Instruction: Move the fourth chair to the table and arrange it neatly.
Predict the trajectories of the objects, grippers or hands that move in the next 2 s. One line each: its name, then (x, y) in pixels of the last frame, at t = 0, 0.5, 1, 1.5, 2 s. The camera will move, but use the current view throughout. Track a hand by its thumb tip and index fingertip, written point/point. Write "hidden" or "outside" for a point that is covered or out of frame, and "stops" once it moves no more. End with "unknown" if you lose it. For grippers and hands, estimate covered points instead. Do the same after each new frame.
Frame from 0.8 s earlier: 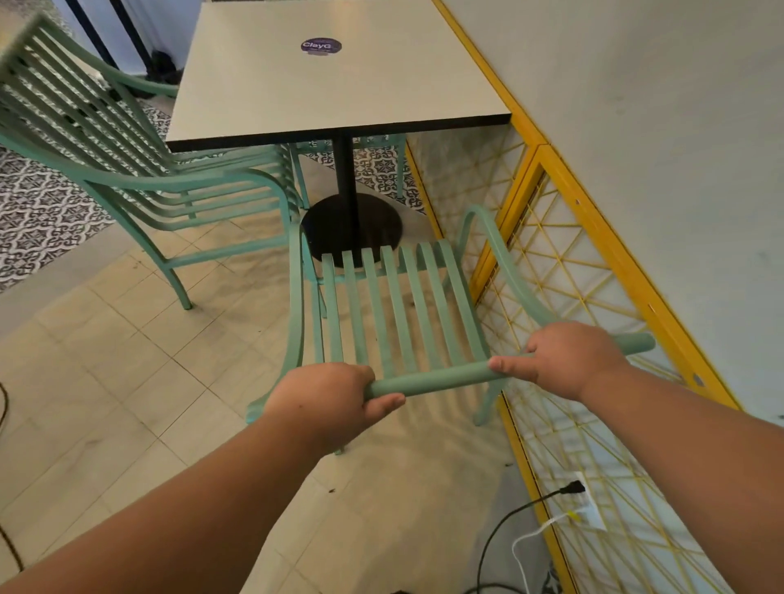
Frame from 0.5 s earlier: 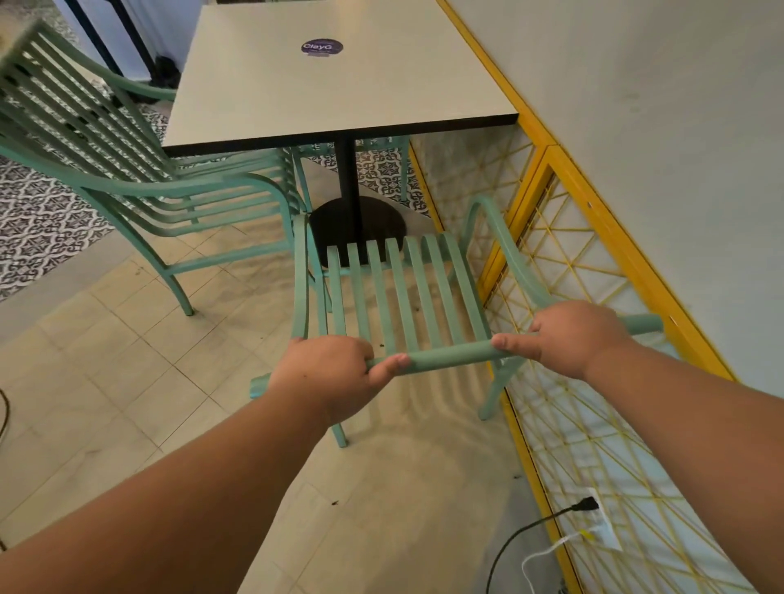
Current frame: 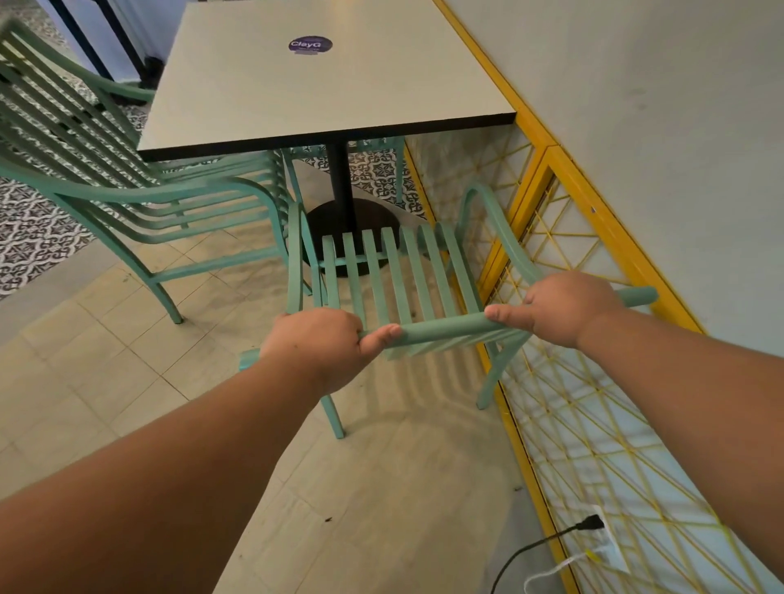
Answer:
mint green slatted armchair: (392, 301) (392, 272) (385, 249) (384, 239) (380, 234)
left hand: (403, 335)/(350, 359) (397, 297)/(347, 324) (388, 261)/(339, 289) (388, 250)/(339, 278) (385, 242)/(359, 239)
right hand: (490, 313)/(543, 328) (473, 275)/(528, 295) (458, 244)/(515, 267) (457, 228)/(513, 254) (458, 222)/(501, 204)

